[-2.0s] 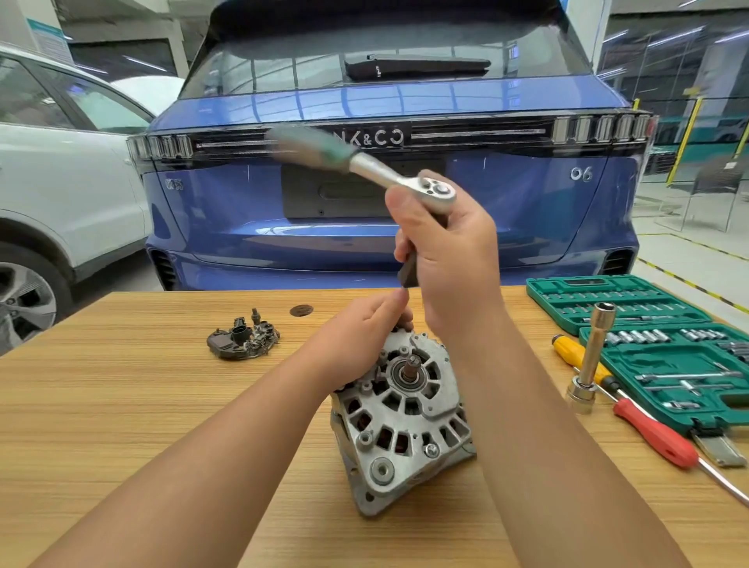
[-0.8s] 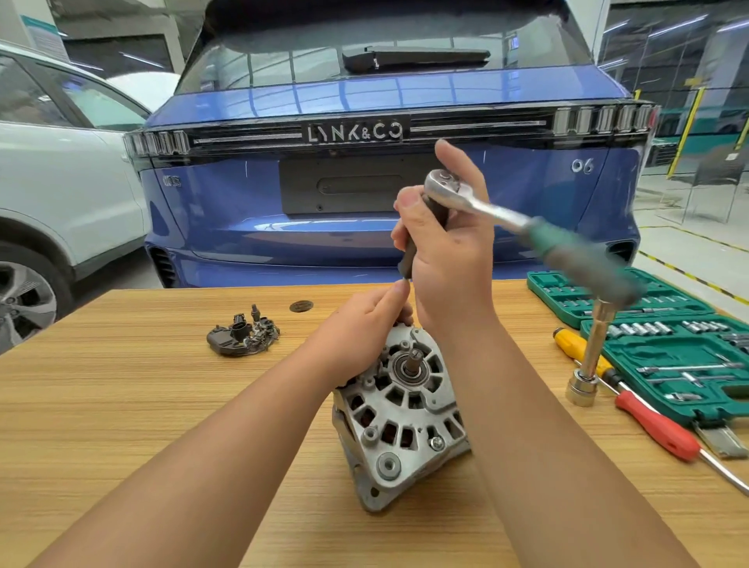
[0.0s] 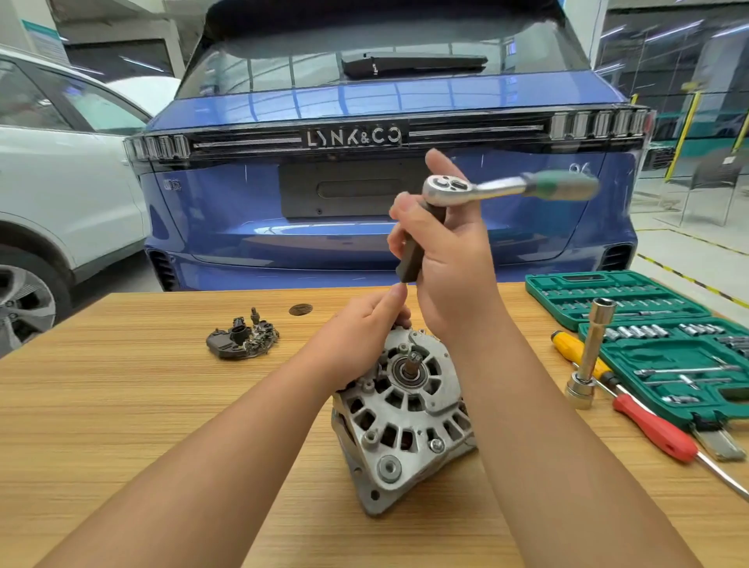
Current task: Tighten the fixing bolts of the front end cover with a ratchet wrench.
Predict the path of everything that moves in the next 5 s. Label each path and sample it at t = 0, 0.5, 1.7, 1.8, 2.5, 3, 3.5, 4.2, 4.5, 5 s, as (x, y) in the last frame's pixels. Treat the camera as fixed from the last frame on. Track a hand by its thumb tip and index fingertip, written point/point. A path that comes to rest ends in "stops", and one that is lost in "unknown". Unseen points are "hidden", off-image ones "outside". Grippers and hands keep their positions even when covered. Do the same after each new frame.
green-handled ratchet wrench with black extension: (497, 189) (424, 221) (387, 200) (399, 155) (464, 232) (380, 192) (446, 224) (459, 166) (465, 220) (428, 220)
right hand: (396, 200)/(417, 165) (425, 213)/(402, 153) (413, 187)/(428, 164) (403, 183)/(411, 180) (402, 208)/(414, 162) (409, 197)/(406, 188) (400, 215)/(405, 169) (401, 198)/(410, 180) (399, 213)/(407, 173) (423, 194)/(414, 154)

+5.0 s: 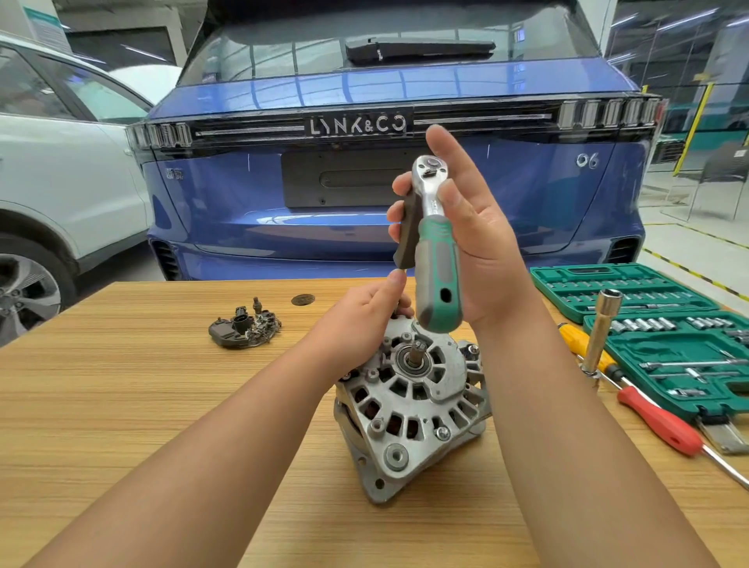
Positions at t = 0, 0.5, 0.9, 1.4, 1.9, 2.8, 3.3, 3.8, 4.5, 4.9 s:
green-handled ratchet wrench with black extension: (432, 205) (408, 143) (460, 147) (460, 211) (424, 141) (474, 217) (509, 182) (473, 214) (496, 167) (447, 205)
right hand: (427, 178)/(419, 138) (410, 192)/(423, 160) (426, 201)/(421, 168) (446, 195)/(421, 144) (394, 184)/(400, 179) (457, 176)/(414, 147) (420, 191)/(431, 156) (442, 191)/(427, 142) (410, 180)/(419, 149) (412, 209)/(409, 143)

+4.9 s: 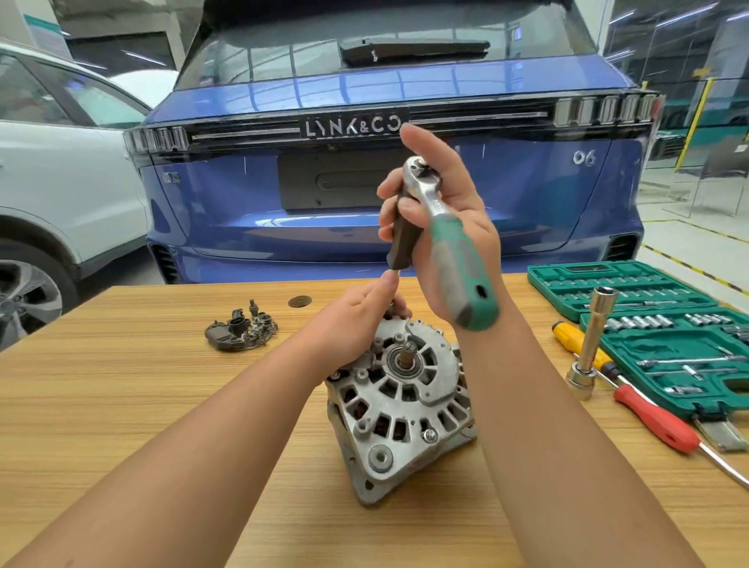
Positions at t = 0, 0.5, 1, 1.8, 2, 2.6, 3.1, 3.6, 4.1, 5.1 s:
green-handled ratchet wrench with black extension: (434, 205) (391, 145) (439, 207) (433, 145) (482, 162) (436, 217) (425, 135) (461, 215) (367, 158) (451, 220)
right hand: (400, 209)/(395, 143) (375, 172)/(388, 166) (389, 198)/(395, 139) (387, 185)/(391, 173) (392, 200)/(412, 160) (424, 186)/(399, 149) (393, 192)/(395, 164) (398, 202)/(409, 136) (389, 176)/(396, 177) (436, 181)/(398, 157)

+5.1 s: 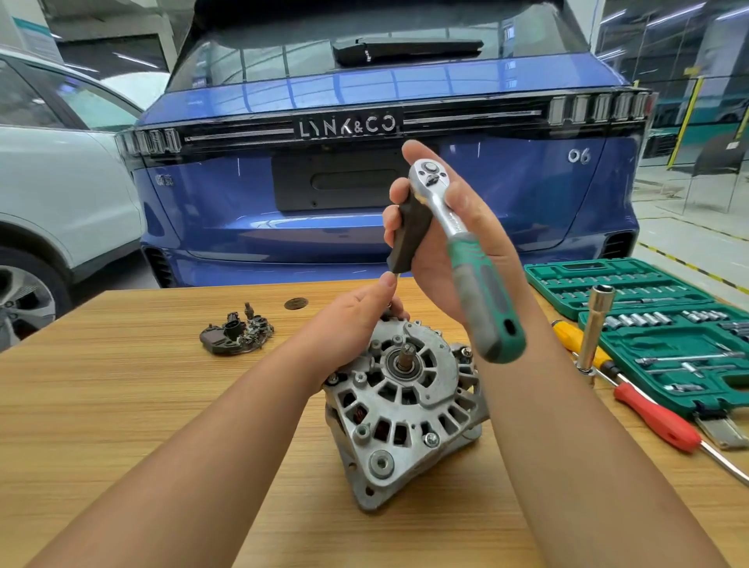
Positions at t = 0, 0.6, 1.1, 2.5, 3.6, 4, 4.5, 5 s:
green-handled ratchet wrench with black extension: (448, 219) (461, 150) (485, 210) (462, 201) (509, 184) (560, 192) (725, 273) (715, 279)
left hand: (395, 268)/(407, 314) (392, 267)/(404, 316) (390, 266)/(406, 314) (423, 339)/(403, 336) (426, 345)/(408, 332) (424, 341)/(407, 317) (432, 334)/(408, 306) (491, 342)/(483, 343)
right hand: (433, 178)/(394, 155) (405, 201)/(418, 168) (394, 172)/(404, 154) (374, 173)/(383, 197) (423, 162)/(427, 187) (460, 147)/(473, 168) (604, 180)/(588, 213) (596, 207)/(595, 215)

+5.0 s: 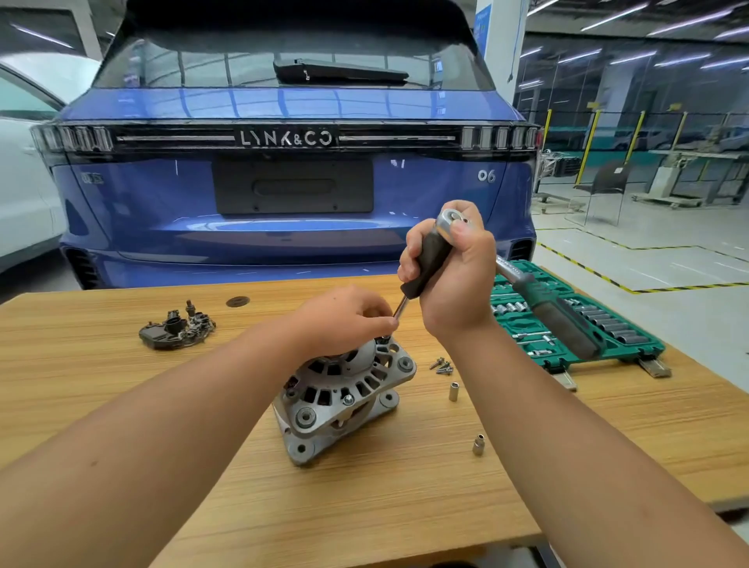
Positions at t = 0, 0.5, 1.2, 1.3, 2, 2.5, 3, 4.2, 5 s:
green-handled ratchet wrench with black extension: (501, 265) (491, 236) (493, 230) (492, 225) (371, 217) (428, 207) (438, 263) (441, 207) (420, 214)
left hand: (397, 320)/(394, 322) (402, 315)/(379, 339) (403, 316)/(370, 341) (403, 316)/(371, 341) (402, 322)/(375, 343) (400, 323)/(376, 344) (397, 323)/(377, 341) (394, 304)/(374, 326) (391, 303)/(371, 327)
right hand: (441, 221)/(438, 226) (421, 207)/(402, 219) (435, 213)/(411, 219) (434, 208)/(410, 211) (382, 214)/(408, 233) (415, 183)/(408, 191) (387, 216)/(370, 214) (431, 183)/(425, 188) (416, 214)/(404, 205)

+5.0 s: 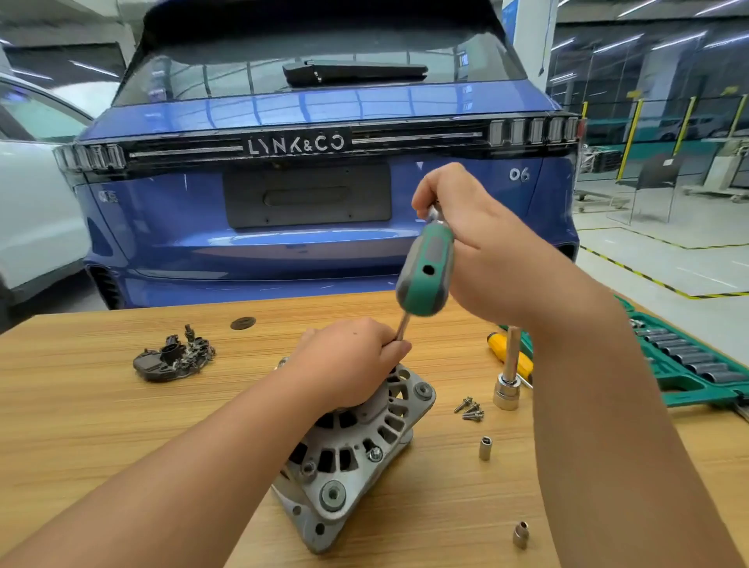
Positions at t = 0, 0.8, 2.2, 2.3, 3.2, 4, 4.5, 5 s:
green-handled ratchet wrench with black extension: (434, 228) (421, 214) (427, 245) (421, 249) (476, 205) (432, 257) (420, 210) (452, 215)
left hand: (405, 336)/(379, 367) (409, 341)/(381, 371) (404, 337)/(389, 369) (402, 341)/(383, 367) (406, 337)/(385, 370) (402, 343)/(379, 368) (410, 345)/(381, 375) (412, 348)/(392, 377)
right hand: (428, 229)/(412, 217) (385, 220)/(421, 250) (436, 242)/(368, 208) (427, 247)/(368, 215) (418, 213)/(436, 190) (421, 245)/(383, 234) (406, 237)/(410, 243) (433, 201)/(447, 196)

